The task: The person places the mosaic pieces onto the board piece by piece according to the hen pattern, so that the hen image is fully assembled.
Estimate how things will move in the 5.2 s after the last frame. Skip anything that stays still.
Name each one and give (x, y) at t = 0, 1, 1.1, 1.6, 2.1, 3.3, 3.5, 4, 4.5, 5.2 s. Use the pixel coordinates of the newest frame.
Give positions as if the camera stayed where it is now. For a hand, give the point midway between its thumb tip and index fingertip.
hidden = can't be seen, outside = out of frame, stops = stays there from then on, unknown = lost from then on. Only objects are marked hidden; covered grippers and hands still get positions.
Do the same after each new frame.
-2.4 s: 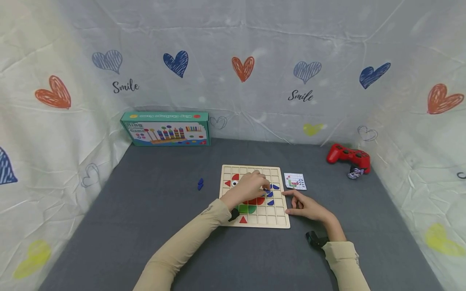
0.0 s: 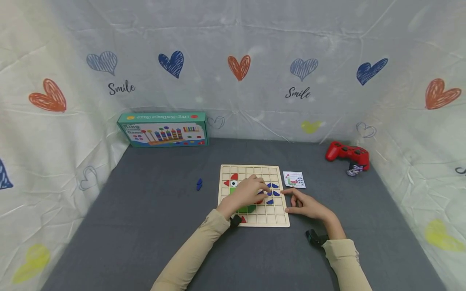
blue petal-shaped mosaic piece: (199, 182) (199, 182) (199, 182) (199, 182) (199, 181) (206, 178) (212, 178) (230, 183) (248, 189) (266, 194)
left hand: (267, 195) (233, 189) (228, 189) (207, 185) (197, 182) (208, 179) (214, 180) (232, 186) (251, 192) (270, 198)

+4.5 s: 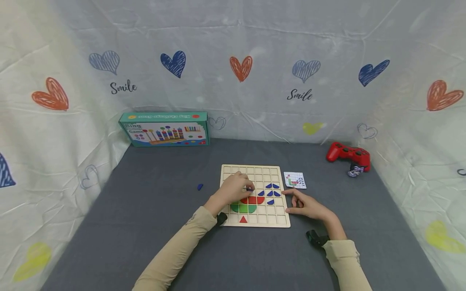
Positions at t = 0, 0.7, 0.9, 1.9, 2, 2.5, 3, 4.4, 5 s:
blue petal-shaped mosaic piece: (249, 189) (266, 194) (272, 196) (278, 201) stops
left hand: (252, 192) (271, 199) (275, 200) (279, 205) (279, 206) (279, 206) (272, 205) (217, 192) (202, 188)

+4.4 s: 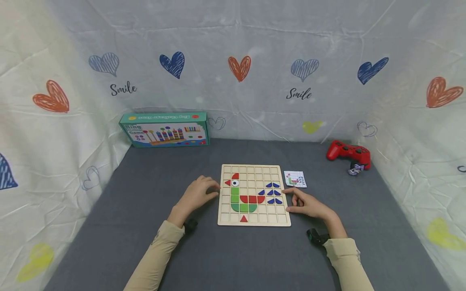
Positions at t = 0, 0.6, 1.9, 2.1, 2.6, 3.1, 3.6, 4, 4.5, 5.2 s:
blue petal-shaped mosaic piece: (200, 187) (200, 187) (199, 186) (201, 187) (213, 191) (231, 196) (249, 202) (262, 206) (275, 209) (280, 210)
left hand: (217, 192) (202, 188) (197, 188) (200, 189) (213, 193) (230, 198) (250, 203) (263, 207) (275, 210) (279, 211)

